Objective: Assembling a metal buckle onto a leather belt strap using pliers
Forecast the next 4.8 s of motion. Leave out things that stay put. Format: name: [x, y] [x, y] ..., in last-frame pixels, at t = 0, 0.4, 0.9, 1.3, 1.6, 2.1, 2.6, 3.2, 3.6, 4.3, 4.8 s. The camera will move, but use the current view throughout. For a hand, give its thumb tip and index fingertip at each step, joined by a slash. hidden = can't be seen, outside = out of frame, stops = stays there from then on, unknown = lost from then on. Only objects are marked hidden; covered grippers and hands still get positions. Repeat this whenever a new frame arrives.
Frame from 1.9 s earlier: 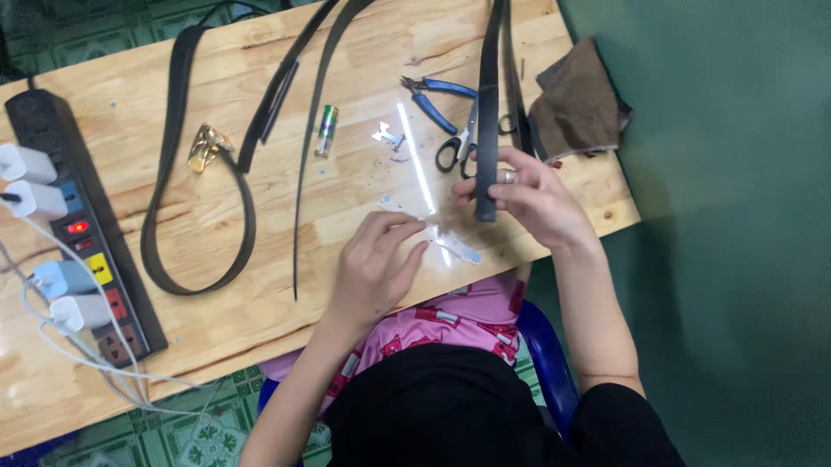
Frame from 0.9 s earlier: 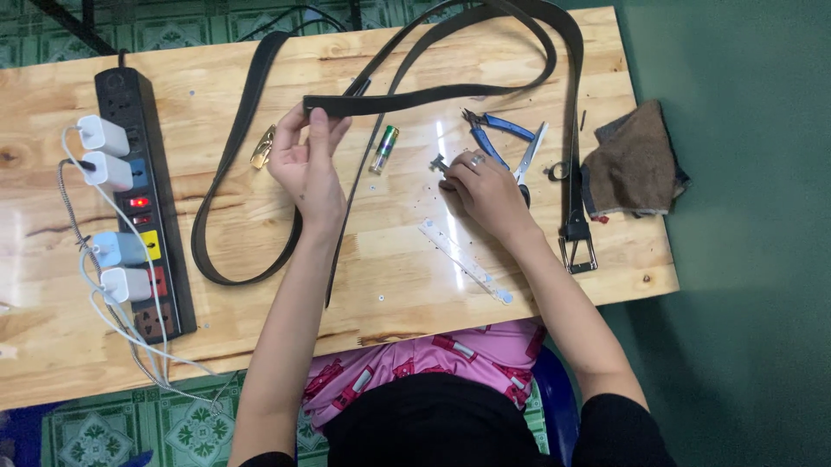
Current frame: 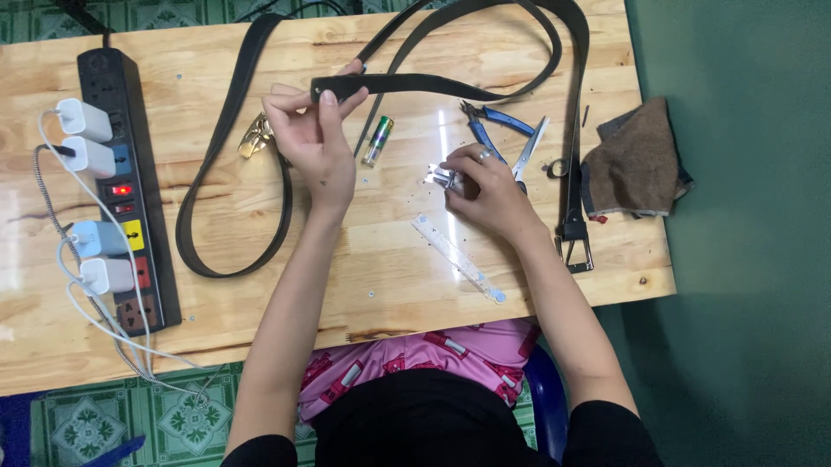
black leather strap: [554, 42] [540, 43] [530, 73] [530, 67] [525, 66] [523, 68] [523, 70] [526, 72] [522, 74] stops
small silver buckle: [443, 176] [441, 176] [459, 170] [459, 168] [458, 167] [458, 167] [458, 168] [458, 177] [474, 181] [475, 169] [471, 177]
left hand: [325, 94]/[314, 107] [388, 135]/[380, 135] [414, 168]/[429, 162] [427, 181]/[427, 181] [428, 179]/[420, 187] [428, 180]/[419, 186] [429, 180]/[420, 186] [406, 170]/[418, 158] [415, 165]/[429, 150] [433, 172]/[440, 158] [436, 175]/[440, 164]
right hand: [450, 191]/[441, 166] [445, 184]/[448, 160] [462, 177]/[477, 160] [458, 181]/[472, 164] [460, 179]/[473, 162] [460, 179]/[475, 163] [460, 179]/[474, 164] [470, 169]/[471, 160] [484, 179]/[485, 169] [482, 159]/[491, 138] [458, 189]/[472, 162]

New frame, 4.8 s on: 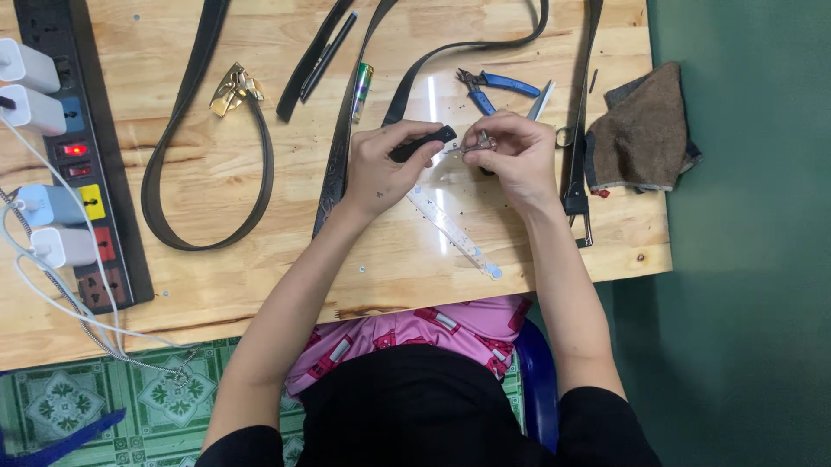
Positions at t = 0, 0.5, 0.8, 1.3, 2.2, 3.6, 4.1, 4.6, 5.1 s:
small silver buckle: [473, 144] [470, 146] [468, 146] [468, 145] [468, 144] [458, 153] [453, 151] [461, 149] [457, 146]
left hand: [437, 140]/[442, 127] [444, 146]/[451, 134] [442, 142]/[449, 129] [444, 144]/[452, 134] [447, 150]/[451, 137] [434, 142]/[443, 155] [427, 142]/[430, 153] [433, 142]/[429, 149] [440, 142]/[438, 139]
right hand: [459, 157]/[475, 126] [457, 159]/[468, 149] [457, 158]/[470, 150] [454, 157]/[469, 149] [451, 156]/[467, 140] [452, 151]/[467, 147] [453, 147]/[459, 157] [451, 144]/[455, 139] [448, 147]/[465, 116]

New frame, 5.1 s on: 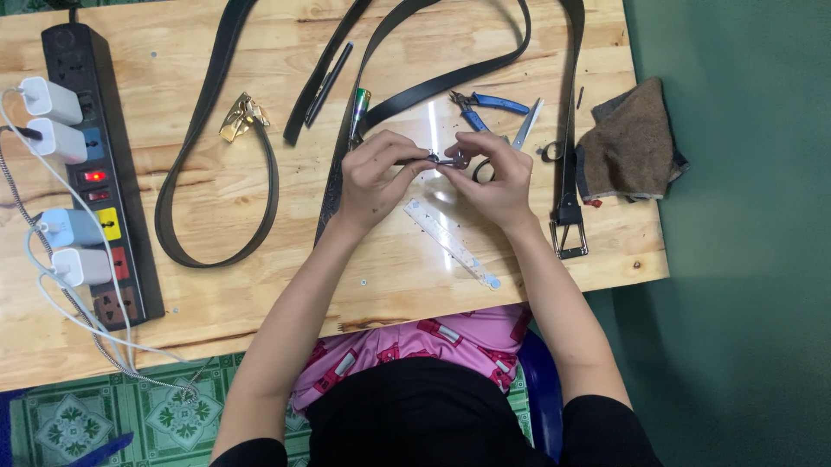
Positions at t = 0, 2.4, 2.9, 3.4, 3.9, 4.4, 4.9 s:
black leather strap: [525, 39] outside [173, 302] outside [365, 384] [346, 338] [344, 349]
small silver buckle: [449, 161] hidden hidden hidden [348, 161] [360, 189] [381, 211]
right hand: [441, 162]/[455, 133] outside [594, 128]/[605, 99] outside [610, 176]/[547, 197] [444, 218]/[449, 219] [425, 227]/[419, 253]

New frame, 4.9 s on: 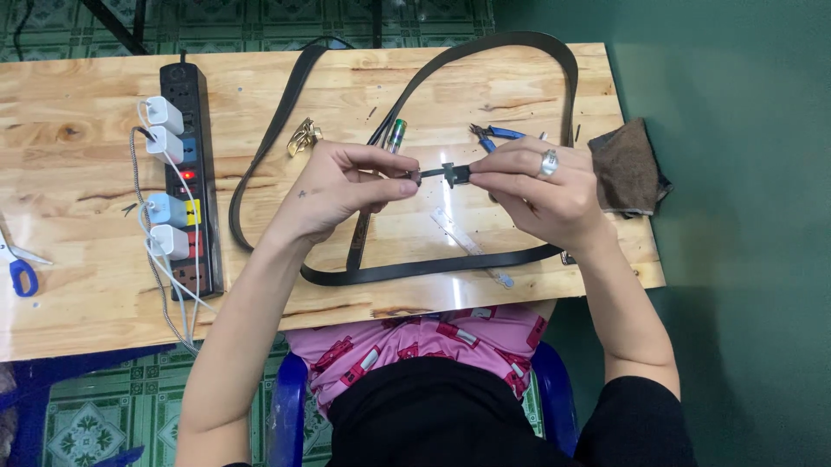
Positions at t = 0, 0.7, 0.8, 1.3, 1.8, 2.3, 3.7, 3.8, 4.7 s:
black leather strap: [409, 269] [420, 271] [420, 271] [433, 285] [444, 299] [440, 297] [454, 303] [455, 302] [463, 313]
small silver buckle: [439, 173] [445, 184] [446, 184] [454, 180] [469, 179] [450, 167] [458, 181] [460, 180] [467, 181]
left hand: [416, 192]/[416, 162] [419, 189]/[426, 176] [418, 187]/[426, 176] [425, 175]/[435, 175] [445, 176]/[453, 173] [426, 164]/[434, 157] [433, 181]/[436, 185] [435, 178]/[438, 182] [444, 187]/[446, 188]
right hand: [478, 166]/[473, 185] [493, 191]/[481, 186] [497, 185]/[486, 187] [470, 193]/[470, 186] [470, 200]/[488, 170] [511, 185]/[509, 163] [477, 181]/[475, 179] [475, 182]/[477, 175] [467, 205]/[491, 184]

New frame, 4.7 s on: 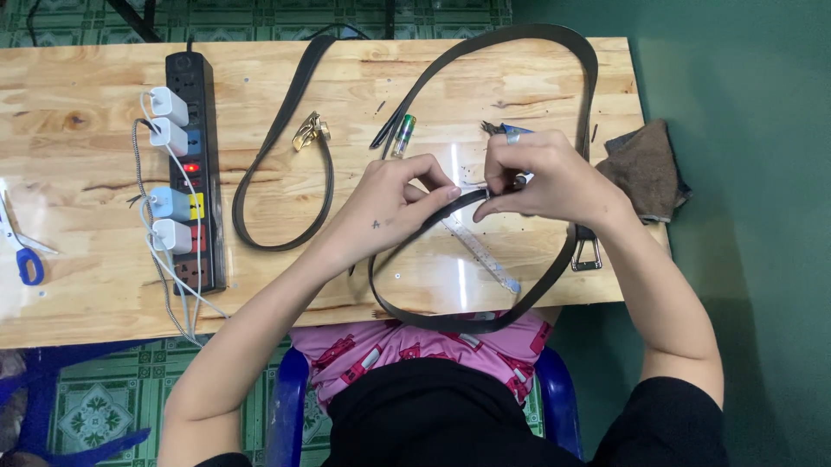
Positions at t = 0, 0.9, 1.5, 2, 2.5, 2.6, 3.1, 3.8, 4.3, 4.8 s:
black leather strap: [465, 326] [467, 334] [468, 344] [435, 407] [424, 374] [418, 388] [409, 372] [415, 374] [440, 338] [437, 320]
small silver buckle: [475, 188] [485, 212] [477, 198] [466, 205] [459, 206] [459, 207] [459, 206] [463, 202] [479, 194] [471, 204]
left hand: [450, 194]/[452, 194] [467, 222]/[465, 212] [451, 204]/[451, 201] [451, 201]/[451, 217] [448, 225]/[458, 223] [450, 223]/[460, 221] [453, 225]/[459, 224] [452, 218]/[459, 220] [457, 205]/[457, 206] [454, 213]/[458, 210]
right hand: [474, 212]/[500, 192] [489, 227]/[509, 227] [488, 209]/[503, 195] [480, 212]/[474, 194] [480, 208]/[474, 197] [479, 209]/[475, 196] [475, 211]/[473, 197] [480, 202]/[475, 190] [475, 206]/[469, 201] [481, 207]/[479, 205]

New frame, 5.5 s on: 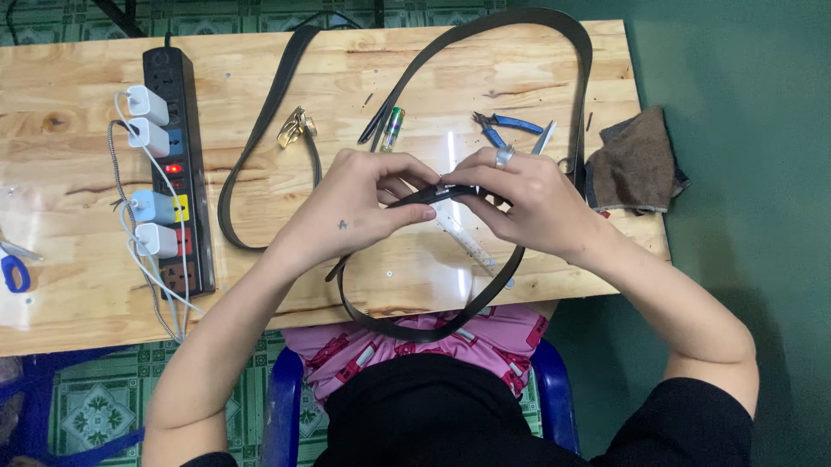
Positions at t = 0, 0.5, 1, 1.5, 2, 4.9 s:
small silver buckle: [444, 188] [418, 169] [437, 145] [441, 160] [469, 152] hidden
black belt with square buckle: [522, 16] [522, 16] [522, 16] [522, 16] [522, 16] [498, 63]
left hand: [426, 215]/[436, 183] [406, 206]/[410, 164] [371, 228]/[369, 178] [361, 205]/[372, 179] [386, 181]/[398, 161] [313, 289]/[349, 288]
right hand: [454, 189]/[444, 184] [429, 173]/[420, 170] [439, 128]/[435, 125] [435, 170]/[427, 156] [453, 158]/[456, 150] unknown

